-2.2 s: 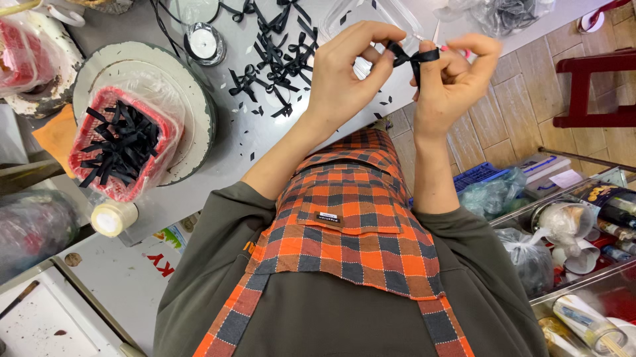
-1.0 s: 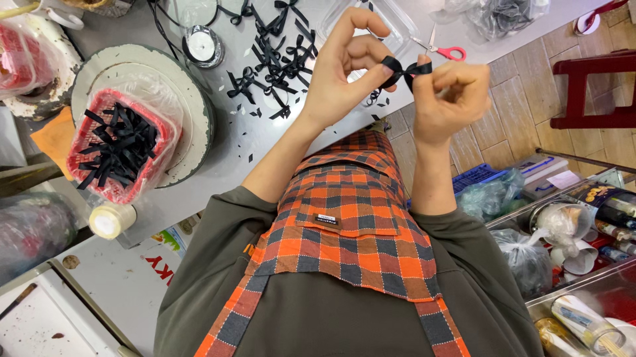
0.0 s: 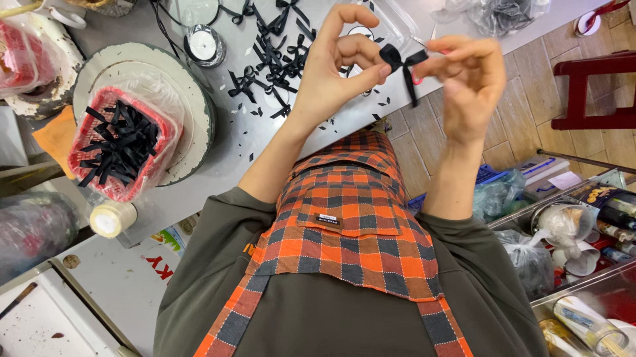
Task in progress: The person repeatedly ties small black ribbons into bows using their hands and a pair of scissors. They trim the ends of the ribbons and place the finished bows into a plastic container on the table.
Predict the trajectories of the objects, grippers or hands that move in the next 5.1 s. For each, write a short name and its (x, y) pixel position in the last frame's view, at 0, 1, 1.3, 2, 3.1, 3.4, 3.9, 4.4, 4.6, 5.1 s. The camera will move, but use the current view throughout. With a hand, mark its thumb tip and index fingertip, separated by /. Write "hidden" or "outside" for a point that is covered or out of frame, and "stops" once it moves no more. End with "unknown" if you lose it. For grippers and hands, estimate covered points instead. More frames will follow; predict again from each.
red-handled scissors: (425, 52) (425, 52) (431, 55) (394, 91) (424, 72) (392, 75) stops
black ribbon bow: (403, 64) (393, 54) (398, 30) (386, 16) hidden hidden hidden hidden hidden hidden
black ribbon bow: hidden hidden hidden hidden (341, 61) (367, 54) (411, 27) (382, 69) (390, 54) (419, 81)
left hand: (387, 70)/(373, 23) (387, 72)/(370, 49) (384, 68)/(392, 54) (374, 73)/(388, 33) (344, 49)/outside (363, 39)/(358, 1) (382, 39)/(378, 46) (385, 53)/(374, 56) (381, 53)/(367, 53) (378, 94)/(368, 86)
right hand: (449, 80)/(456, 55) (434, 43)/(435, 32) (428, 76)/(443, 55) (412, 120)/(404, 86) (434, 82)/(448, 63) (374, 90)/(370, 81) (412, 31)/(404, 30) (388, 64)/(383, 62) (411, 63)/(403, 67) (488, 80)/(461, 86)

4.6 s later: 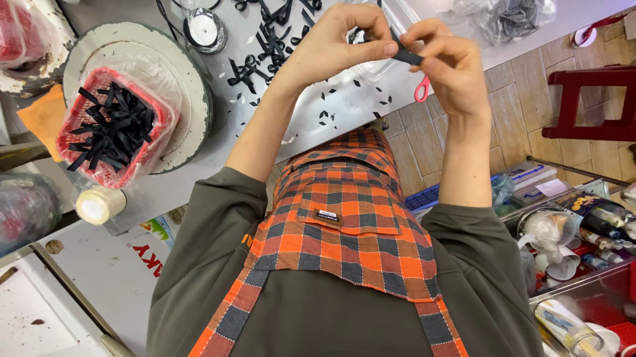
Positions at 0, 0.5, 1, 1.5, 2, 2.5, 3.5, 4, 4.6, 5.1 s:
black ribbon bow: (403, 54) (432, 83) (440, 84) (431, 63) (419, 61) (417, 65) (411, 70) (416, 66) (413, 60) (414, 57)
left hand: (394, 52)/(379, 51) (392, 94)/(381, 86) (393, 93)/(386, 93) (409, 74)/(420, 62) (405, 69)/(414, 48) (407, 75)/(418, 55) (403, 68)/(402, 40) (406, 53)/(390, 30) (403, 64)/(403, 57) (413, 62)/(401, 13)
right hand: (424, 64)/(415, 67) (500, 86)/(473, 90) (486, 82)/(471, 80) (437, 77)/(437, 67) (429, 70)/(419, 64) (419, 60)/(415, 55) (423, 66)/(419, 58) (413, 70)/(428, 59) (410, 68)/(426, 64) (442, 54)/(454, 53)

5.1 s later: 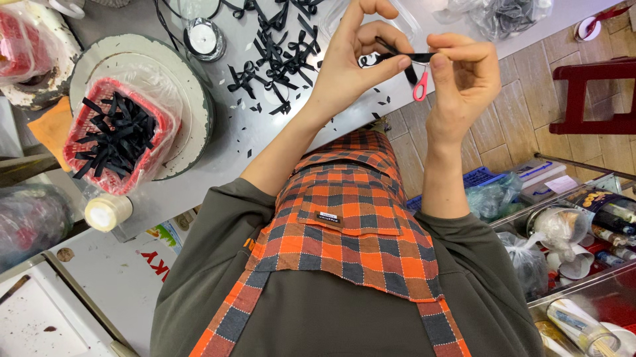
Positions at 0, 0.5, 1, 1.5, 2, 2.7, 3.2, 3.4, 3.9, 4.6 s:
black ribbon bow: (407, 59) (415, 53) (413, 60) (420, 68) (406, 62) (416, 61) (412, 69) (411, 71) (418, 74) (420, 65)
left hand: (407, 63)/(392, 15) (400, 64)/(395, 21) (394, 52)/(404, 36) (407, 67)/(412, 56) (397, 44)/(397, 36) (391, 53)/(395, 42) (391, 81)/(398, 34) (393, 82)/(394, 21) (396, 87)/(391, 33) (379, 78)/(398, 46)
right hand: (435, 54)/(447, 53) (414, 56)/(425, 56) (412, 62)/(424, 61) (417, 65)/(429, 65) (423, 76)/(424, 66) (446, 44)/(445, 37) (428, 42)/(430, 35) (439, 39)/(445, 30) (450, 46)/(460, 43) (437, 48)/(448, 44)

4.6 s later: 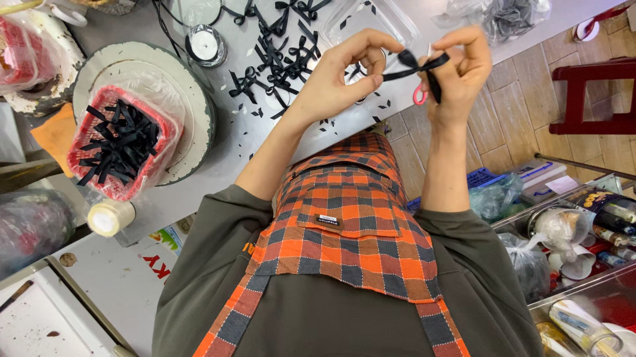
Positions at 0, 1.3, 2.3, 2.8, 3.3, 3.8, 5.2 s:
red-handled scissors: (422, 89) (422, 89) (422, 89) (431, 75) (446, 90) (401, 107) (410, 99)
black ribbon bow: (418, 68) (404, 70) (411, 59) (396, 36) (393, 24) (399, 35) hidden
left hand: (378, 81)/(397, 50) (383, 61)/(379, 57) (394, 87)/(394, 51) (382, 70)/(375, 55) (381, 75)/(393, 41) (378, 97)/(397, 50) (398, 54)/(393, 24)
right hand: (435, 52)/(446, 48) (423, 65)/(436, 74) (418, 60)/(423, 56) (427, 91)/(445, 68) (443, 97)/(446, 88) (399, 136)/(389, 101) (391, 52)/(405, 50)

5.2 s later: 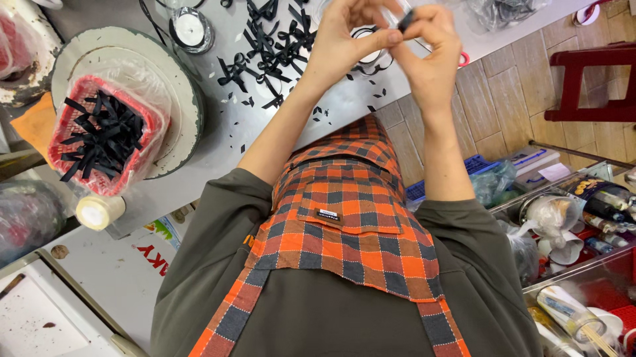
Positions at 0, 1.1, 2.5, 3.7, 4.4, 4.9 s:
black ribbon bow: (405, 21) (429, 22) (412, 37) (417, 50) (424, 55) (429, 48)
left hand: (394, 39)/(390, 7) (378, 51)/(373, 49) (390, 60)/(390, 51) (420, 70)/(417, 48) (411, 65)/(394, 32) (417, 58)/(390, 30)
right hand: (387, 37)/(401, 36) (484, 2)/(468, 12) (428, 30)/(424, 32) (426, 52)/(417, 47) (431, 48)/(424, 45) (427, 44)/(439, 29)

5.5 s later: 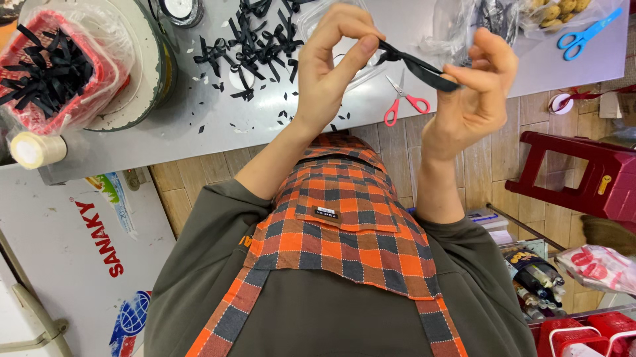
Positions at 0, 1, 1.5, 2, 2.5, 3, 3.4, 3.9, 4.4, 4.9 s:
black ribbon bow: (407, 61) (392, 64) (416, 64) (415, 75) (402, 78) (402, 80) (407, 82) (406, 81) (388, 61) (397, 68)
left hand: (372, 43)/(375, 46) (403, 75)/(390, 35) (396, 69)/(392, 42) (390, 68)/(392, 53) (387, 65)/(399, 42) (393, 72)/(409, 58) (395, 75)/(408, 49) (393, 65)/(404, 49) (379, 46)/(387, 36) (380, 53)/(387, 38)
right hand: (441, 73)/(448, 67) (389, 86)/(400, 57) (407, 64)/(415, 53) (404, 68)/(421, 68) (396, 73)/(411, 75) (401, 78)/(406, 81) (397, 79)/(413, 81) (391, 78)/(409, 75) (413, 88)/(402, 80) (427, 80)/(428, 63)

